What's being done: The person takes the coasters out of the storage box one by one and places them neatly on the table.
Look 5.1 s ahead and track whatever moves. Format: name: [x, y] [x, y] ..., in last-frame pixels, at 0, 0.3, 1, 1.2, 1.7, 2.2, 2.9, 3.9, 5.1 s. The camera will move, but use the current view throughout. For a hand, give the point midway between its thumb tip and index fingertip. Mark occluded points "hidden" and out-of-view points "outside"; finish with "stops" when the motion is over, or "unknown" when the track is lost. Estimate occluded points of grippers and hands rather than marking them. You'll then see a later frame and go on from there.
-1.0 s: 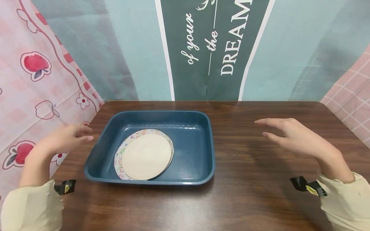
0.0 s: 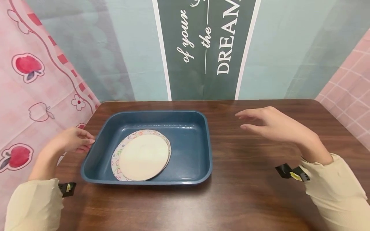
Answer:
left hand: [94, 144] [95, 144] [96, 144] [96, 144] [95, 144] [93, 139] [91, 130] [95, 142] [94, 143]
right hand: [244, 124] [229, 120] [202, 115] [194, 117] [174, 120] [164, 120] [157, 125] [163, 137] [162, 141]

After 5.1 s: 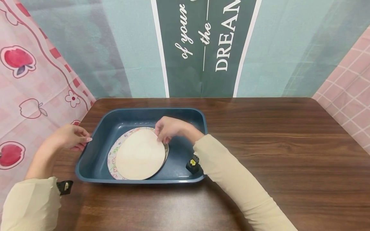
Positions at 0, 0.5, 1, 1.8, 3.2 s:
plain cream round coaster: [140, 154] [142, 152] [148, 142] [173, 123] [218, 89]
right hand: [161, 141] [160, 137] [165, 126] [191, 107] [244, 78]

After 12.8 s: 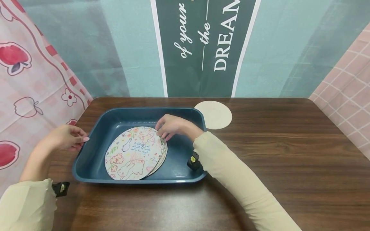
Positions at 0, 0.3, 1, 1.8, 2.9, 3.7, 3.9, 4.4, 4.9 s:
round coaster with colorful rabbit drawing: [134, 153] [134, 153] [133, 153] [133, 152] [142, 145] [151, 132] [155, 128] [165, 123] [177, 117]
right hand: [159, 134] [158, 132] [155, 137] [154, 135] [157, 124] [165, 112] [169, 109] [181, 104] [194, 98]

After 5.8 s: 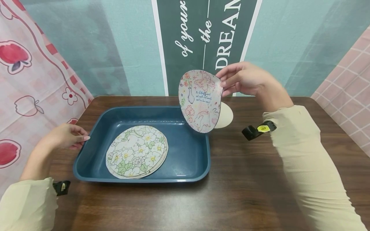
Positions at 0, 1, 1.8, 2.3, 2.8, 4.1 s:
round coaster with colorful rabbit drawing: [201, 101] [231, 90] [251, 100] [254, 102] [257, 108] [258, 115]
right hand: [222, 81] [258, 73] [279, 87] [284, 91] [286, 96] [286, 105]

